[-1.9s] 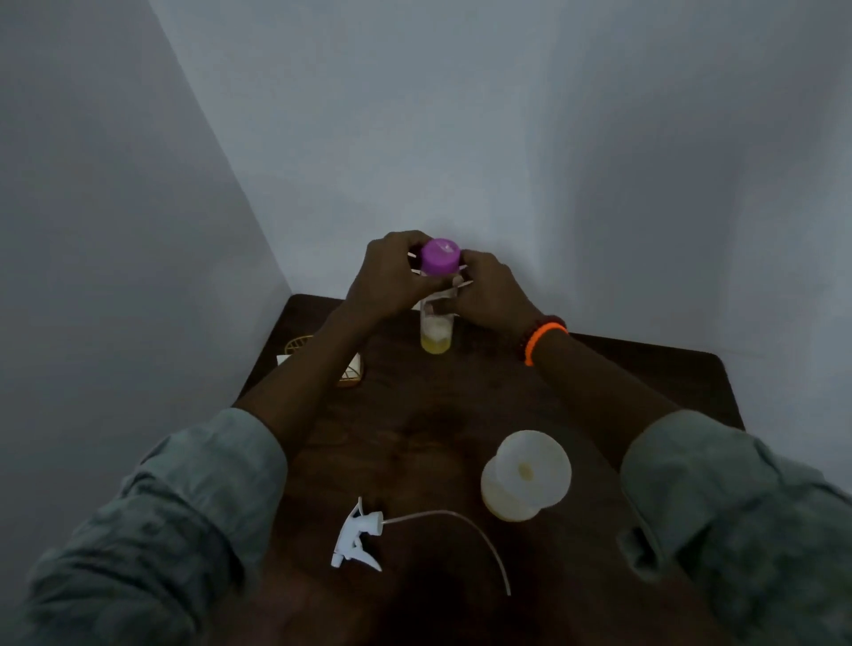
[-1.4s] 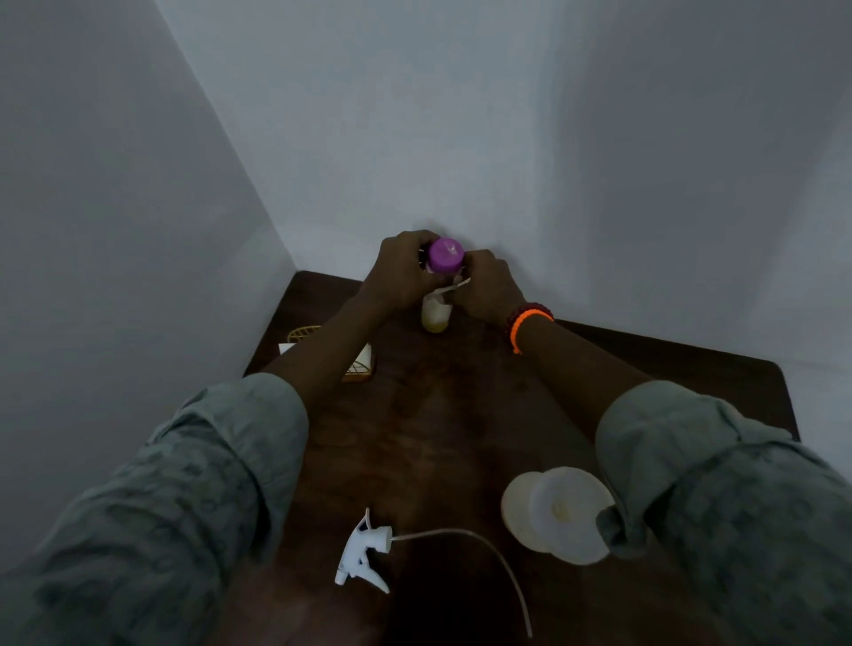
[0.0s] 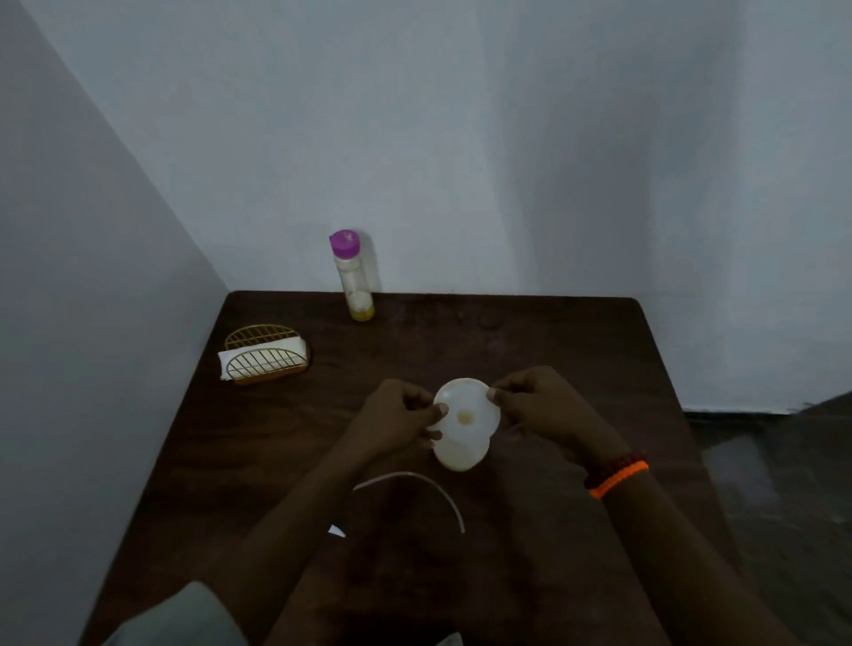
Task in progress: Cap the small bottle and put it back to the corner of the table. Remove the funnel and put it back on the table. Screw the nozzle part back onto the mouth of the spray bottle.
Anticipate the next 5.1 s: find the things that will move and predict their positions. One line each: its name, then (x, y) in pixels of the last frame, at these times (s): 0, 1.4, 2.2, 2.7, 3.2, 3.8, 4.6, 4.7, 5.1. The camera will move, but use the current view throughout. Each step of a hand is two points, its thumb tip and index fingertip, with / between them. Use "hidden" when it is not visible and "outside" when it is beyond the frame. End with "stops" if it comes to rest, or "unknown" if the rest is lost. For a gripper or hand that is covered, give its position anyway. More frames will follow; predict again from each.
white plastic funnel: (466, 410) (416, 318) (408, 317) stops
white trigger spray nozzle with tube: (335, 531) (335, 531) (335, 531) (335, 531) (324, 507) (336, 504) (338, 453) (340, 451) (345, 465)
left hand: (444, 409)/(442, 413) (389, 318)/(387, 310) (386, 320)/(385, 315) (385, 333)/(378, 323) (331, 489)/(317, 478) (330, 512)/(326, 482) (335, 480)/(327, 447) (336, 480)/(327, 447) (345, 503)/(334, 467)
right hand: (494, 394)/(487, 399) (443, 305)/(428, 297) (424, 307)/(421, 302) (433, 323)/(438, 308) (496, 439)/(500, 450) (456, 518)/(456, 526) (476, 408)/(475, 408) (468, 397)/(468, 393) (463, 395)/(461, 387)

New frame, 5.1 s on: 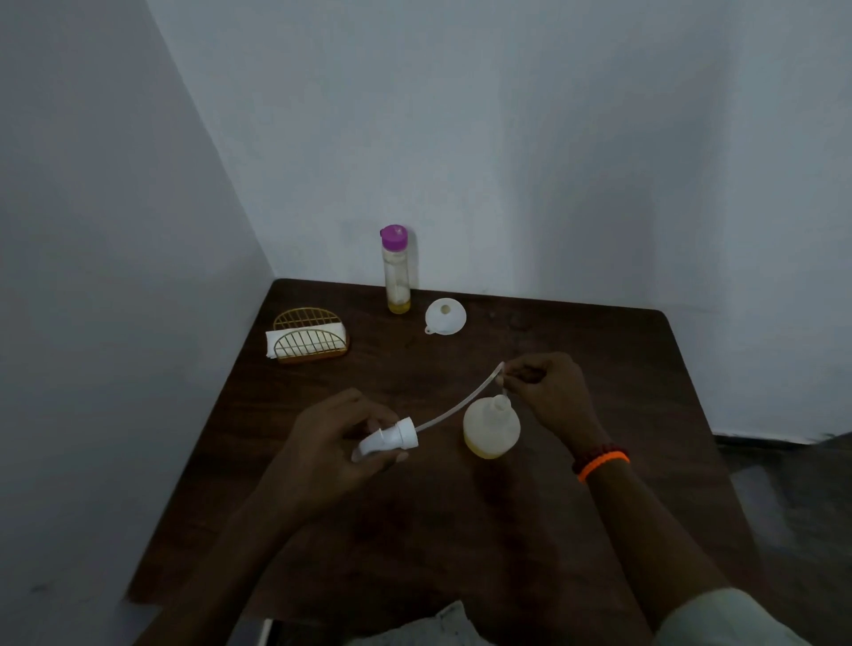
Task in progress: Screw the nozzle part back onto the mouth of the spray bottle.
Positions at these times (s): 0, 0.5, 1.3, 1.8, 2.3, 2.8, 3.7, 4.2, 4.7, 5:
white trigger spray nozzle with tube: (389, 438) (416, 438) (469, 396) (503, 389) (499, 395) stops
left hand: (404, 458)/(394, 427) (434, 457)/(429, 424) (481, 413)/(474, 395) (503, 400)/(512, 384) (502, 407)/(504, 389) (513, 409)/(501, 389) (519, 410)/(499, 352) (518, 419)/(495, 353) (516, 412)/(489, 351) (521, 409)/(490, 349)
right hand: (504, 381)/(502, 373) (499, 427)/(495, 401) (491, 425)/(493, 401) (493, 424)/(501, 413) (498, 422)/(502, 409) stops

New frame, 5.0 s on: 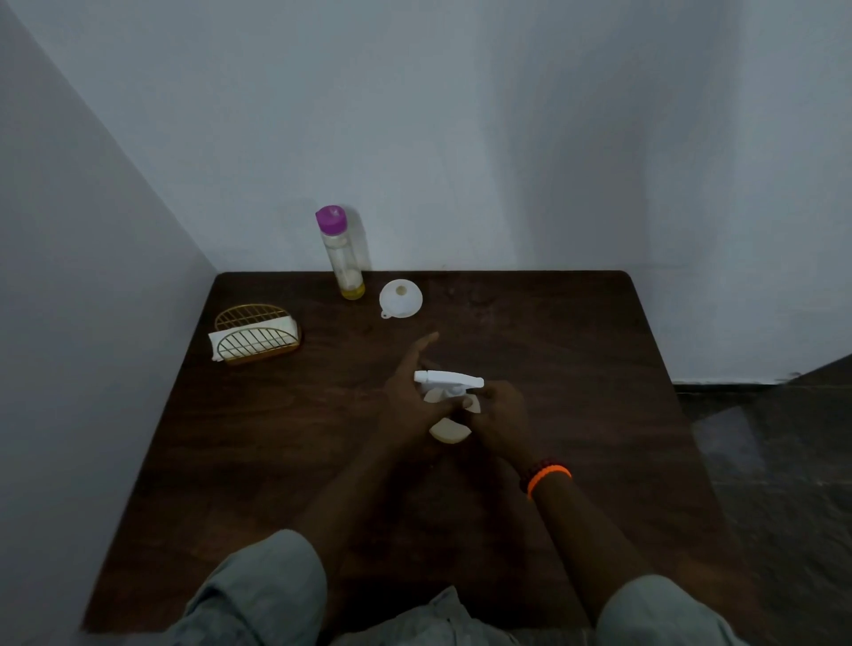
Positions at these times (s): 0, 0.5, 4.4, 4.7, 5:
white trigger spray nozzle with tube: (449, 382) (453, 382) (464, 410) (461, 346) (467, 285)
translucent spray bottle body: (451, 420) (453, 420) (485, 462) (466, 398) (463, 332)
right hand: (451, 412)/(451, 392) (457, 413)/(457, 396) (462, 420)/(462, 410) (457, 368)/(445, 346) (464, 306)/(476, 270)

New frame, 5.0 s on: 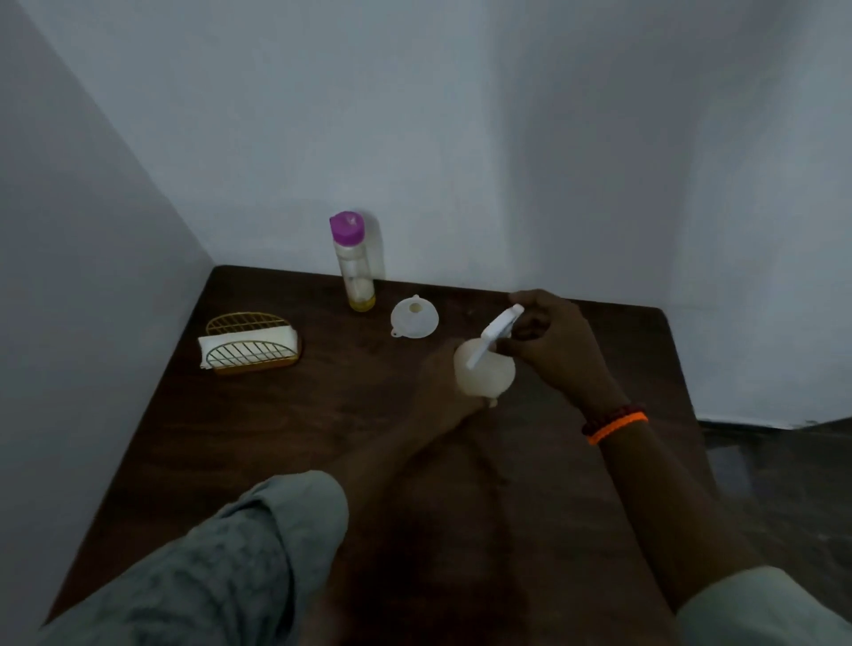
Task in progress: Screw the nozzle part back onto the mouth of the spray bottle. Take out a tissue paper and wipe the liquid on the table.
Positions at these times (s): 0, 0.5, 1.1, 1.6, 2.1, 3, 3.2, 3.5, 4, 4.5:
white trigger spray nozzle with tube: (499, 328) (511, 270) stops
translucent spray bottle body: (483, 369) (499, 315) (495, 304) stops
white folded tissue: hidden hidden hidden hidden hidden (247, 341) (246, 342) (241, 341) (232, 333) (312, 400)
left hand: (493, 407)/(464, 348) (506, 335)/(471, 299) (508, 327)/(461, 293) (454, 394)/(449, 385) (191, 383)/(197, 380) (199, 346)/(200, 344) (197, 350)/(199, 350) (189, 348)/(190, 343) (165, 344)/(166, 332) (310, 403)/(308, 382)
right hand: (492, 350)/(509, 308) (505, 291)/(518, 251) (514, 284)/(528, 252) (457, 390)/(458, 383) (305, 363)/(301, 361) (287, 330)/(287, 328) (287, 330)/(286, 331) (284, 328)/(283, 327) (286, 304)/(281, 304) (316, 378)/(318, 371)

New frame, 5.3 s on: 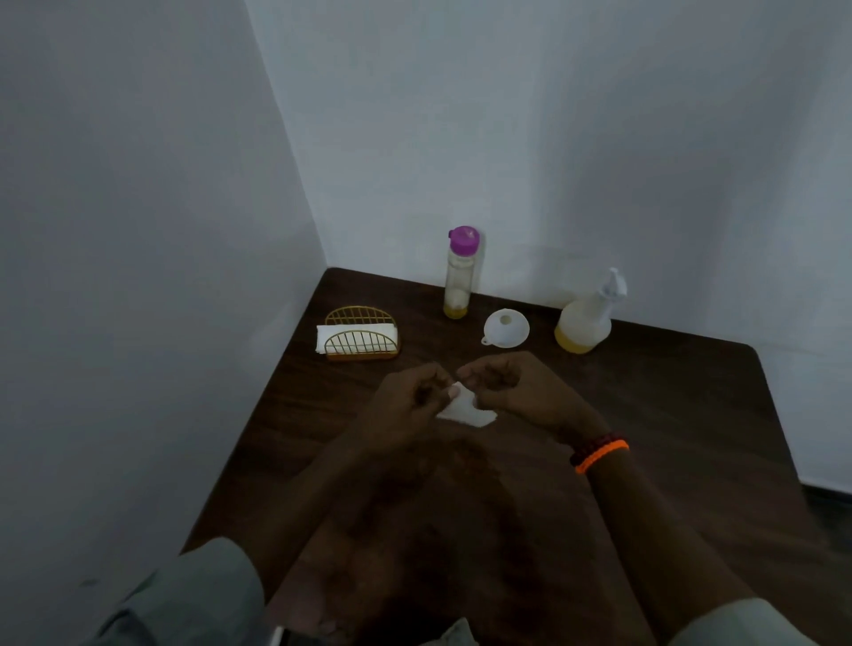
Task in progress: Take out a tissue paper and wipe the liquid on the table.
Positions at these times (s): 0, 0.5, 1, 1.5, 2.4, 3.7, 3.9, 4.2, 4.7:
white folded tissue: (465, 408) (471, 411) (477, 417) (383, 438) (476, 475) (440, 535) (383, 558) (431, 565) (615, 633)
left hand: (456, 387)/(460, 390) (434, 415)/(440, 414) (429, 416)/(447, 389) (330, 438)/(325, 422) (359, 468)/(363, 437) (342, 522)/(344, 477) (342, 539)/(325, 492) (387, 549)/(380, 489) (438, 533)/(448, 480)
right hand: (476, 399)/(461, 375) (507, 389)/(496, 385) (521, 425)/(519, 411) (342, 488)/(367, 436) (419, 503)/(463, 456) (377, 591)/(421, 524) outside/(344, 563) (388, 636)/(413, 558) outside/(601, 598)

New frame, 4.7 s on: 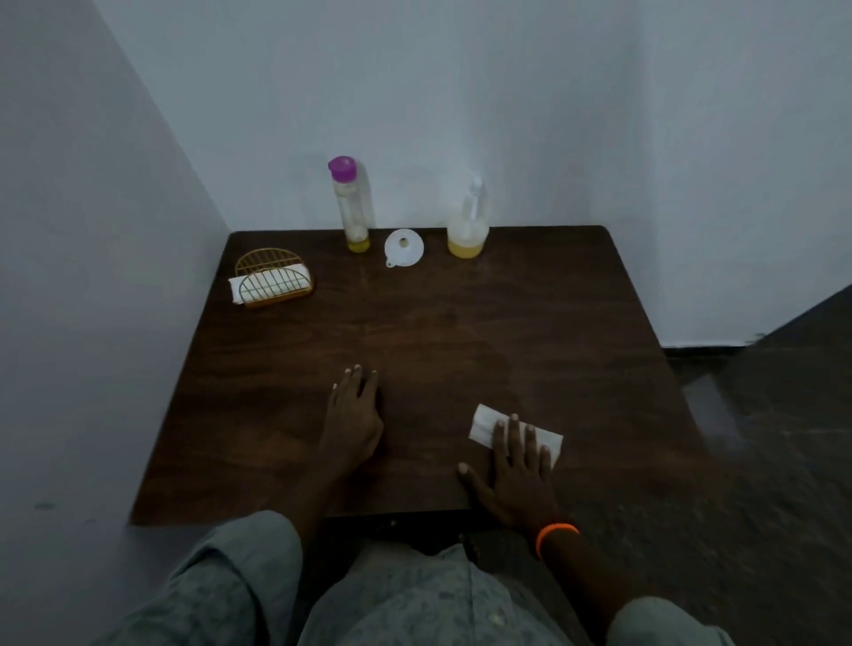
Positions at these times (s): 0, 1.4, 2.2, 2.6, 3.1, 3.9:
white folded tissue: (515, 434) (466, 480) (450, 524) (484, 473) (619, 392) (652, 325)
left hand: (369, 409)/(370, 368) (433, 495)/(436, 479) (425, 527)/(429, 528) (460, 460)/(462, 450) (590, 381)/(586, 370) (652, 307)/(643, 300)
right hand: (466, 465)/(504, 418) (474, 532)/(479, 491) (472, 543)/(475, 538) (507, 482)/(505, 475) (651, 398)/(650, 395) (662, 337)/(653, 333)

